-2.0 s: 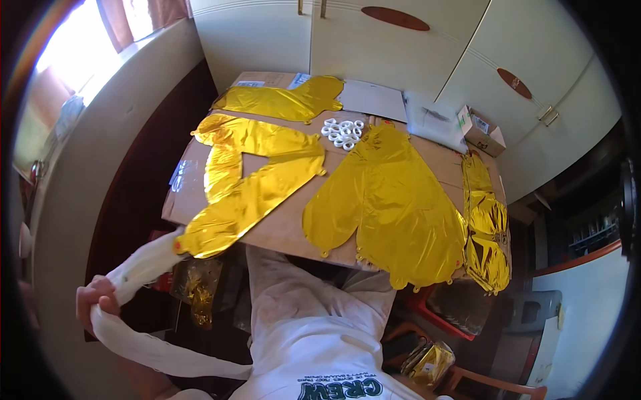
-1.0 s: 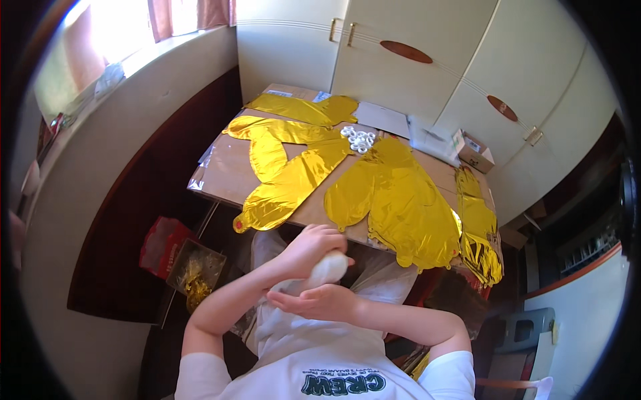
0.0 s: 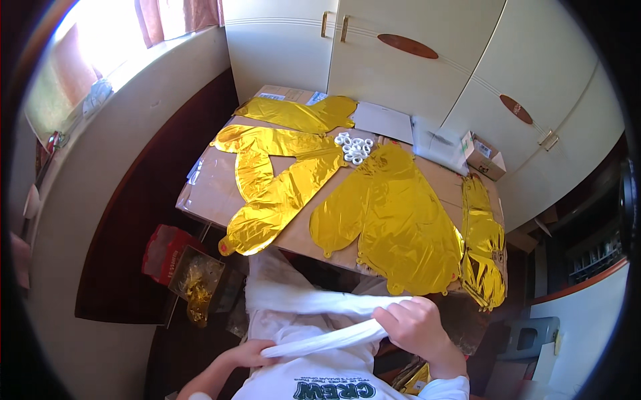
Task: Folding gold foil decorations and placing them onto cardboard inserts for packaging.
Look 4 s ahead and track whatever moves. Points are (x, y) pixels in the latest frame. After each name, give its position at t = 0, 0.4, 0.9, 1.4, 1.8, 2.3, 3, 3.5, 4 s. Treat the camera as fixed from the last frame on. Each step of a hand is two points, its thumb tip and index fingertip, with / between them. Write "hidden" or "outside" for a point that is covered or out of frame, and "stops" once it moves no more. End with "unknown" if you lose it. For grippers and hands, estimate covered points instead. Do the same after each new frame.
white string bundle: (356, 330) (291, 365) (167, 373) outside (315, 339) (301, 385) (322, 327) (330, 316) (319, 322)
left hand: (277, 363)/(280, 355) (149, 364)/(143, 348) (86, 283)/(91, 283) (86, 263)/(87, 252) (128, 266)/(128, 256) (95, 241)/(101, 224) (139, 237)/(141, 234) (206, 284)/(214, 282) (238, 312)/(237, 304)
right hand: (383, 317)/(382, 315) (385, 332)/(380, 323) outside/(549, 389) unknown

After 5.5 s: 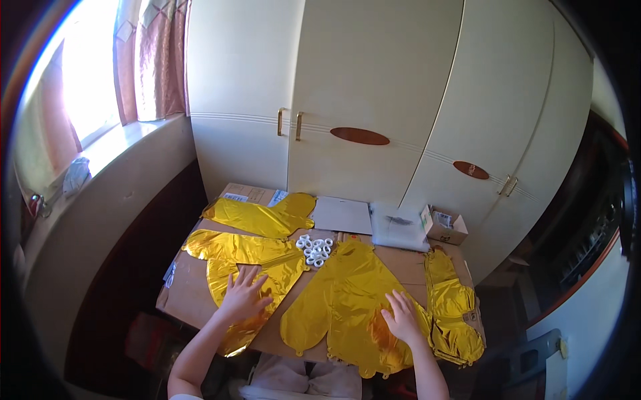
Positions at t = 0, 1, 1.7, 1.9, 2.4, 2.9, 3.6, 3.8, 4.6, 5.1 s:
left hand: (270, 302)/(265, 278) (308, 341)/(312, 317) (310, 345)/(312, 321) (311, 344)/(312, 322) (297, 328)/(282, 313) (353, 310)/(357, 286) unknown
right hand: (381, 312)/(385, 295) (376, 302)/(383, 285) (351, 300)/(354, 282) (348, 302)/(347, 286) (347, 300)/(345, 288) (381, 287)/(386, 277) (381, 301)/(383, 296) (385, 303)/(383, 297) (368, 312)/(371, 290) (369, 314)/(372, 284)

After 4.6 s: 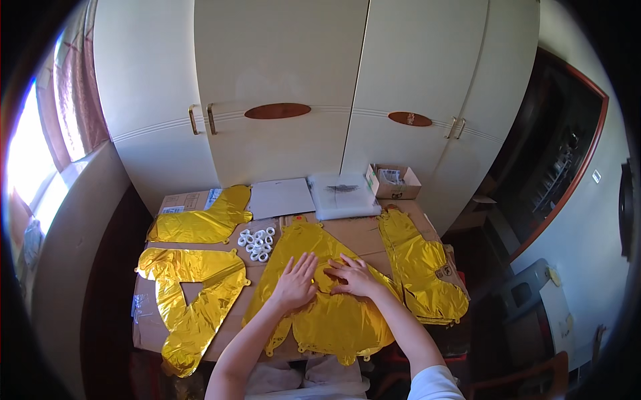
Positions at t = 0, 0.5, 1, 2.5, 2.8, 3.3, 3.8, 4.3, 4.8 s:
left hand: (319, 285)/(316, 264) (324, 291)/(325, 282) (321, 286)/(325, 281) (326, 294)/(327, 281) (326, 292)/(328, 282) (329, 294)/(328, 281) (330, 310)/(329, 281) (330, 309)/(328, 280) unknown
right hand: (331, 293)/(327, 270) (332, 295)/(327, 263) (333, 297)/(328, 261) (369, 335)/(372, 338) (329, 342)/(331, 339) (324, 347)/(323, 341) (322, 353)/(320, 342) (352, 320)/(350, 310) (346, 327)/(342, 315)

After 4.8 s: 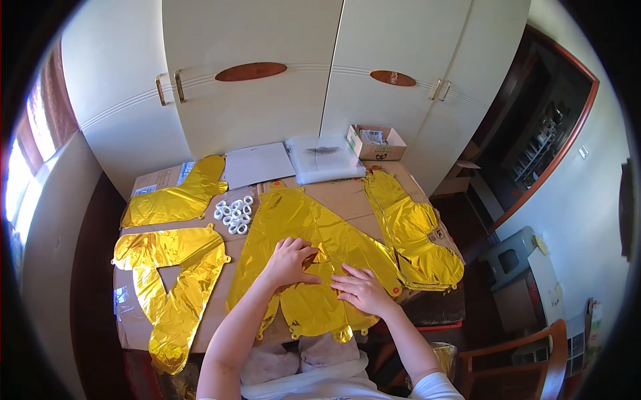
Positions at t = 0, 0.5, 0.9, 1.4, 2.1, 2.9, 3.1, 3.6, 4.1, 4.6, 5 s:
right hand: (338, 299)/(333, 286) (340, 309)/(333, 285) (348, 321)/(335, 283) (382, 308)/(395, 297) (336, 335)/(340, 332) (341, 307)/(337, 293) (341, 308)/(337, 295) (341, 311)/(336, 295) (341, 308)/(336, 295) (339, 303)/(336, 295) (337, 304)/(336, 295)

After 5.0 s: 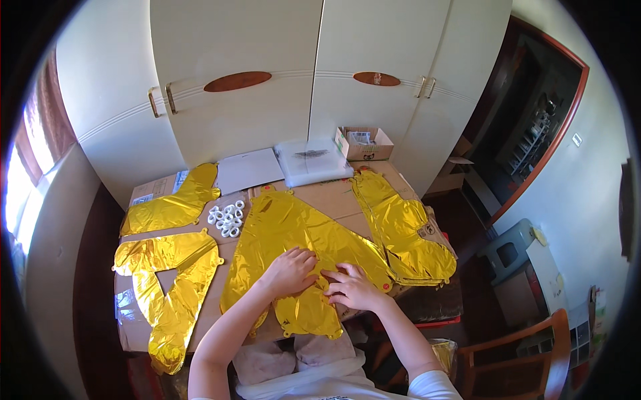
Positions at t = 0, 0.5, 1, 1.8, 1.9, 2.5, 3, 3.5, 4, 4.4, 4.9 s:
right hand: (329, 302)/(328, 293) (330, 303)/(329, 287) (342, 315)/(336, 307) (344, 326)/(341, 323) (344, 327)/(342, 324) (327, 301)/(327, 287) (330, 293)/(331, 271) (366, 253)/(373, 243) (351, 274)/(354, 262) (342, 259)/(341, 251) (336, 248)/(331, 237)

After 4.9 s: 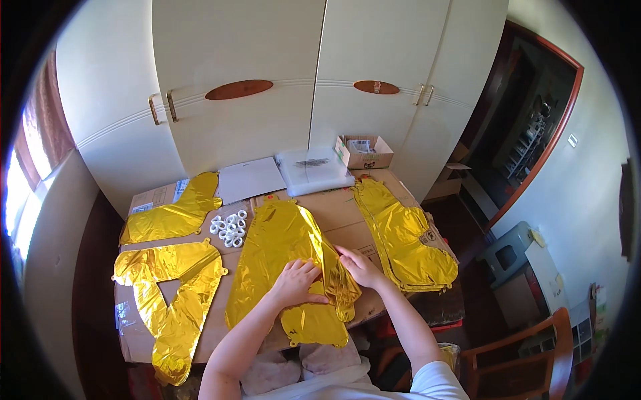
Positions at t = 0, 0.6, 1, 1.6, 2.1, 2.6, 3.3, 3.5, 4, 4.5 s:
left hand: (328, 301)/(317, 272) (319, 272)/(307, 273) (318, 267)/(304, 267) (301, 263)/(291, 263) (302, 273)/(287, 246) (299, 275)/(291, 247) (300, 277)/(292, 249) (299, 278)/(292, 250) (301, 280)/(291, 252) (301, 282)/(292, 252)
right hand: (340, 256)/(334, 245) (322, 281)/(325, 255) (316, 283)/(323, 255) (335, 269)/(333, 253) (329, 275)/(325, 266) (332, 279)/(327, 271) (337, 277)/(329, 271) (337, 277)/(330, 272) (344, 283)/(336, 278) (349, 285)/(337, 283)

